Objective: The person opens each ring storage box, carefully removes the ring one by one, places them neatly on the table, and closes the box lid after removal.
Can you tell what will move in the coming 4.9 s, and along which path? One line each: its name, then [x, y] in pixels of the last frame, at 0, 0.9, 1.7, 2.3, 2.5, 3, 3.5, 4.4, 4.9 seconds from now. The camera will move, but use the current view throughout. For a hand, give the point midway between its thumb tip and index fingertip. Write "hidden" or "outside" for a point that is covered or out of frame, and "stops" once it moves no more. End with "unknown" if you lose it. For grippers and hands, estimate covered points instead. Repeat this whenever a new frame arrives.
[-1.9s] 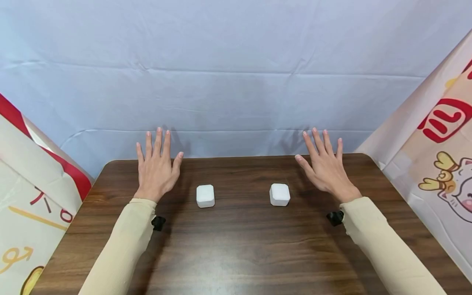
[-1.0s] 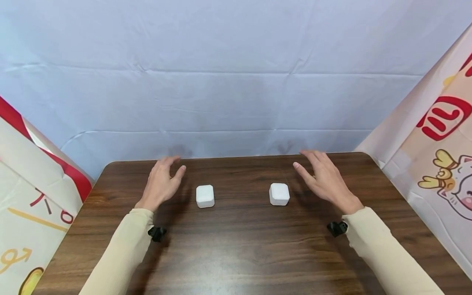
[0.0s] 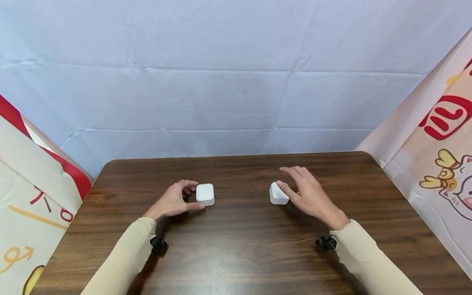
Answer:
right hand: [284, 176] [252, 194] [223, 193] [213, 193] stops

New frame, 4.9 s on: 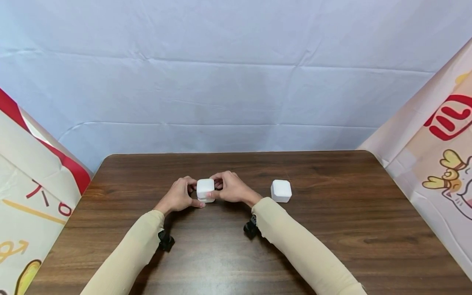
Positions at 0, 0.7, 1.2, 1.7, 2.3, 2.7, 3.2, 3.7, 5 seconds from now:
right hand: [213, 188] [213, 186] [213, 183] [214, 181] [215, 178] [217, 178] [220, 187] [216, 192] [213, 192]

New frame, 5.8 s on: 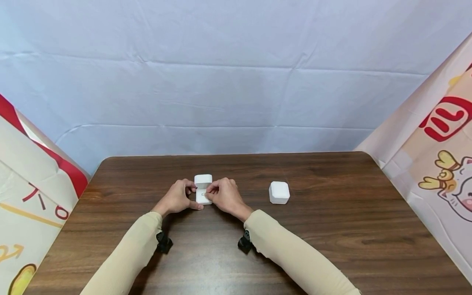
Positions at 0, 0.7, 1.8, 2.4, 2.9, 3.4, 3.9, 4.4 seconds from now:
silver ring: [205, 195] [205, 194] [207, 197] [209, 210] [210, 223] [210, 226] stops
right hand: [211, 194] [212, 194] [214, 198] [216, 211] [218, 224] stops

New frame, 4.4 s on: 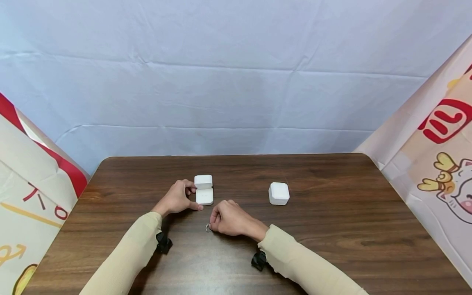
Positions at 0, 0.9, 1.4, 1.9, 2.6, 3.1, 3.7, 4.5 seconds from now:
right hand: [217, 227] [216, 226] [216, 226] [217, 217] [218, 203] [219, 196] [218, 189] [217, 179]

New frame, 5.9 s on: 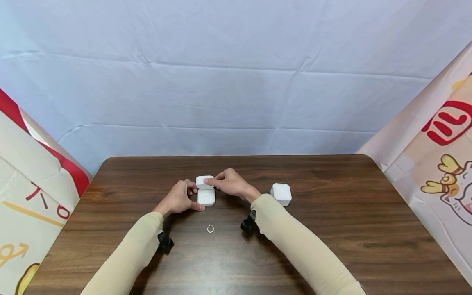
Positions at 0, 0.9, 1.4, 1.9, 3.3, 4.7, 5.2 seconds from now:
left hand: [207, 200] [208, 201] [208, 200] [209, 200] [209, 186] [260, 186] [272, 187]
right hand: [213, 183] [214, 190] [214, 194] [213, 195] [240, 187] [297, 195] [296, 199]

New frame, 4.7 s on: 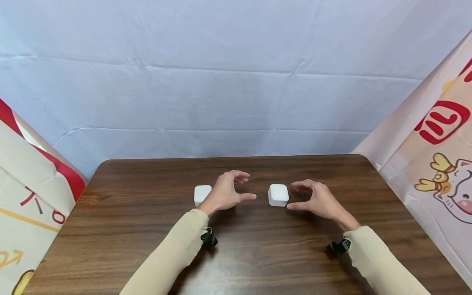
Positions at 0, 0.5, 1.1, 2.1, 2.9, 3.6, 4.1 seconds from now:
left hand: [258, 187] [269, 188] [276, 190] [280, 192] stops
right hand: [295, 195] [293, 199] [289, 199] [285, 199] stops

